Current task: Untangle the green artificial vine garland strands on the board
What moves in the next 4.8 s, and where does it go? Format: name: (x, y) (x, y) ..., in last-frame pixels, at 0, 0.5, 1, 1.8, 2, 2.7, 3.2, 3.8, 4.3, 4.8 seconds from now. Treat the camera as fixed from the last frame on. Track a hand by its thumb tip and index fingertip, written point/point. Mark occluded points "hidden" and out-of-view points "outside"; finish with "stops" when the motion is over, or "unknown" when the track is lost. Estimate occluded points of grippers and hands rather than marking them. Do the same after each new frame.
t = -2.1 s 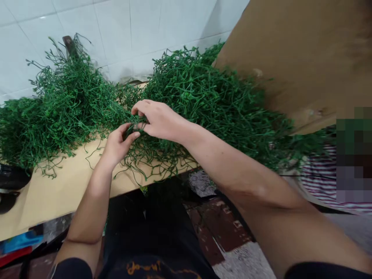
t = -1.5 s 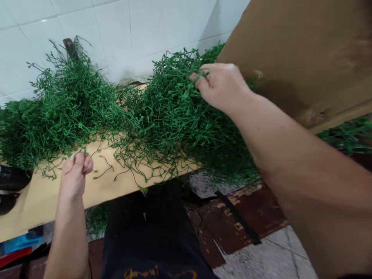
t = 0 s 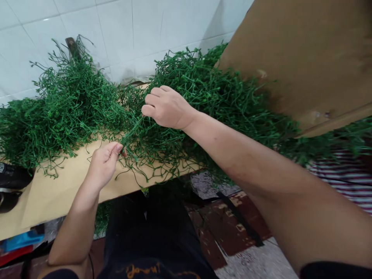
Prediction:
green artificial vine strand: (133, 131) (118, 130) (115, 125) (128, 120) (126, 128) (124, 134) (137, 115) (139, 101) (134, 121) (153, 119)
left hand: (121, 144)/(123, 158) (105, 154)/(99, 169) (97, 137)/(95, 152) (115, 134)/(115, 143) (120, 137)/(120, 144) (124, 138)/(123, 144) (122, 140)/(123, 150) (118, 151)/(118, 149) (134, 132)/(136, 138) (151, 164)/(150, 174)
right hand: (144, 109)/(144, 114) (144, 97)/(141, 100) (142, 129)/(132, 109) (127, 118)/(132, 116) (126, 122)/(128, 121) (125, 132)/(125, 134) (137, 90)/(139, 102) (142, 75)/(147, 91) (125, 101)/(131, 115) (135, 84)/(133, 100)

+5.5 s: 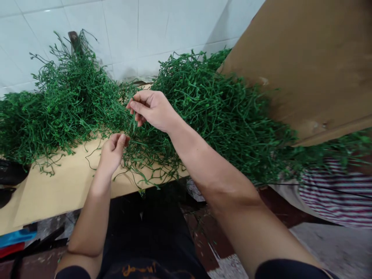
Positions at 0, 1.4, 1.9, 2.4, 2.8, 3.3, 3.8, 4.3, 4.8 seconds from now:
branched green artificial vine sprig: hidden hidden (156, 16) (129, 120) (129, 132) (123, 133) (129, 130) (127, 136) (132, 140)
left hand: (128, 136)/(130, 143) (80, 201)/(85, 198) (153, 155)/(147, 140) (120, 138)/(120, 136) (128, 128)/(126, 129) (106, 119)/(104, 130) (119, 138)/(117, 140) (113, 128)/(114, 134) (104, 116)/(105, 124)
right hand: (124, 101)/(129, 110) (117, 128)/(122, 116) (165, 23)/(158, 37) (130, 118)/(131, 126) (125, 138)/(136, 144) (128, 133)/(135, 138) (127, 127)/(134, 134) (124, 135)/(137, 146) (137, 139)/(144, 152)

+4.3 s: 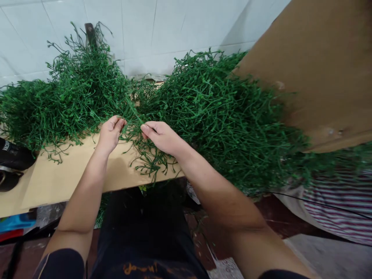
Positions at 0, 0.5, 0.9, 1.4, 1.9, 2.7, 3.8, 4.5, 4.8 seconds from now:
branched green artificial vine sprig: (138, 128) (143, 132) (147, 127) (173, 131) (166, 146) (162, 148) (169, 134) (151, 117) (147, 119)
left hand: (124, 119)/(125, 125) (116, 107)/(117, 115) (133, 114)/(132, 123) unknown
right hand: (137, 125)/(149, 137) (151, 129)/(155, 145) (147, 124)/(155, 133) (176, 135)/(173, 150) (168, 125)/(161, 140) (165, 128)/(161, 145) (167, 119)/(164, 128) (150, 81)/(149, 93) (140, 82)/(139, 92)

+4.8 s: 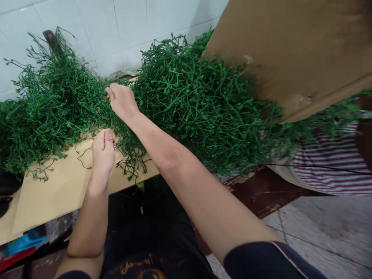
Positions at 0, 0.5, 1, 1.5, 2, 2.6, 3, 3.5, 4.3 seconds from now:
branched green artificial vine sprig: (119, 124) (118, 119) (113, 125) (121, 133) (116, 138) (122, 137) (125, 141) (127, 152) (132, 136)
left hand: (110, 127)/(111, 142) (107, 138)/(105, 136) (114, 127)/(115, 122) (118, 131)/(122, 127) (110, 129)/(113, 132) (109, 120)/(112, 120) (125, 132)/(126, 139) (94, 118)/(100, 125) (131, 137)/(130, 144)
right hand: (105, 88)/(108, 98) (123, 95)/(127, 107) (113, 123)/(119, 123) (121, 131)/(128, 136) (119, 136)/(126, 143) (126, 132)/(127, 140) (129, 130)/(131, 138) (132, 136)/(134, 147) (128, 125)/(128, 132)

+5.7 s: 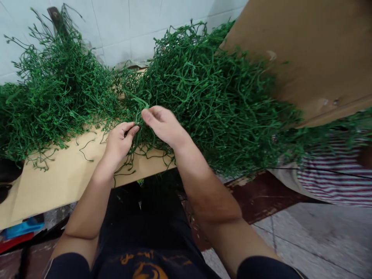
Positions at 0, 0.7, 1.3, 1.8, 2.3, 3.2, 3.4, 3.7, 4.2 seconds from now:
branched green artificial vine sprig: (139, 120) (150, 106) (146, 85) (149, 101) (131, 119) (119, 128) (114, 118) (133, 112) (133, 122)
left hand: (138, 128)/(140, 129) (153, 160)/(150, 172) (144, 133)/(140, 123) (141, 136)/(139, 145) (134, 133)/(131, 138) (110, 117)/(111, 124) (106, 114)/(110, 119) (118, 114)/(122, 118) (134, 125)/(127, 136)
right hand: (140, 111)/(146, 118) (154, 77)/(154, 95) (152, 70)/(149, 93) (146, 85)/(150, 96) (126, 123)/(129, 128) (125, 138)/(132, 145) (130, 133)/(133, 143) (134, 127)/(139, 134) (133, 125)/(136, 135)

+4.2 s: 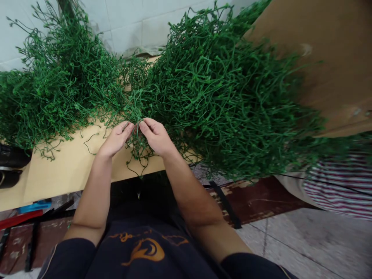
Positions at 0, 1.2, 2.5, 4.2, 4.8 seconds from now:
branched green artificial vine sprig: (137, 120) (127, 128) (138, 131) (158, 80) (138, 75)
left hand: (138, 123)/(131, 134) (97, 107)/(104, 116) (136, 129)/(132, 143) (142, 145)/(143, 154) (146, 131)/(146, 140)
right hand: (137, 123)/(140, 134) (133, 137)/(140, 147) (133, 118)/(139, 130) (165, 57)/(159, 85) (132, 79)/(137, 101)

